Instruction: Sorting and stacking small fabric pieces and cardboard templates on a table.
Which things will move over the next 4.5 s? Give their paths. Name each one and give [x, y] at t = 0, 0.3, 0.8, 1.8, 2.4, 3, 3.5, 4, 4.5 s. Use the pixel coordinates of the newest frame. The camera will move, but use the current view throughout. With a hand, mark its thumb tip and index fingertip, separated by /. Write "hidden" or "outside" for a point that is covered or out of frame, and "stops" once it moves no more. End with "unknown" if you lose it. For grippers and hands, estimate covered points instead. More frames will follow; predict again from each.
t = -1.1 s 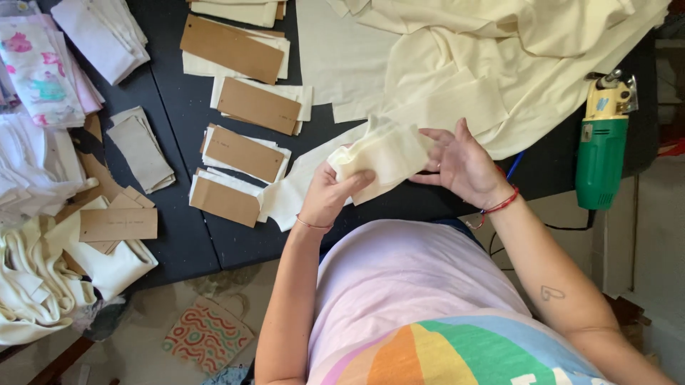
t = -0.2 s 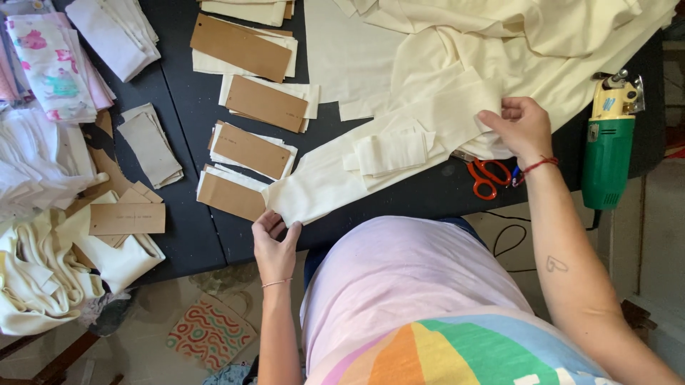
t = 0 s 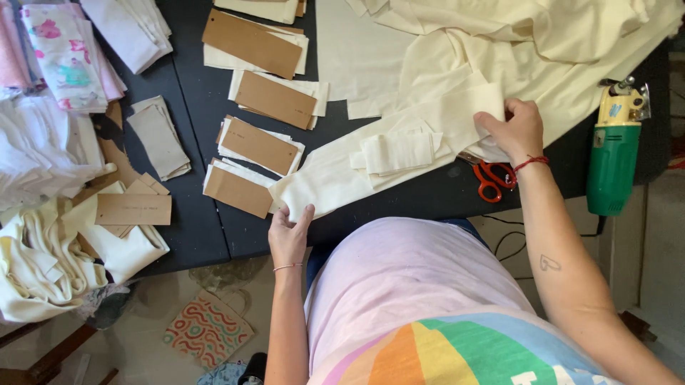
long cream fabric strip bundle: [385, 148] [382, 148] [352, 169] [379, 154] stops
small off-white fabric rectangle: hidden hidden hidden [386, 154] [403, 152] [461, 142] [473, 142] [493, 133] [486, 132]
small cream fabric piece: hidden hidden hidden hidden hidden hidden hidden [383, 191] [383, 154]
left hand: [308, 209]/[291, 209] [313, 201]/[305, 203] [327, 198]/[318, 196] [308, 198]/[300, 196] [405, 184]/[395, 172] [370, 165]/[356, 146] [383, 158]/[373, 153] [374, 191]/[381, 182] [369, 156]/[374, 144]
right hand: [480, 120]/[495, 116] [473, 111]/[489, 108] [386, 146]/[401, 142] [406, 148]/[406, 143] [398, 165]/[407, 145] [474, 134]/[468, 115] [494, 135]/[485, 121] [511, 128]/[504, 113] [505, 125]/[497, 110]

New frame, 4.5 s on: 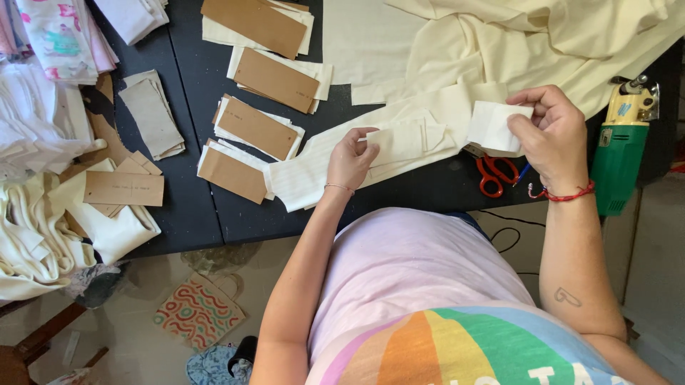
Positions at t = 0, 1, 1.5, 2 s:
long cream fabric strip bundle: [385, 145] [389, 145] [381, 147] [369, 160]
small off-white fabric rectangle: [499, 126] [376, 154] stops
left hand: [373, 146]/[378, 134] [308, 196]/[292, 191] [289, 191]/[288, 182] [294, 217]/[282, 203]
right hand: [517, 121]/[510, 104] [477, 111]/[501, 104] [458, 149]/[439, 176] [427, 128]/[440, 139]

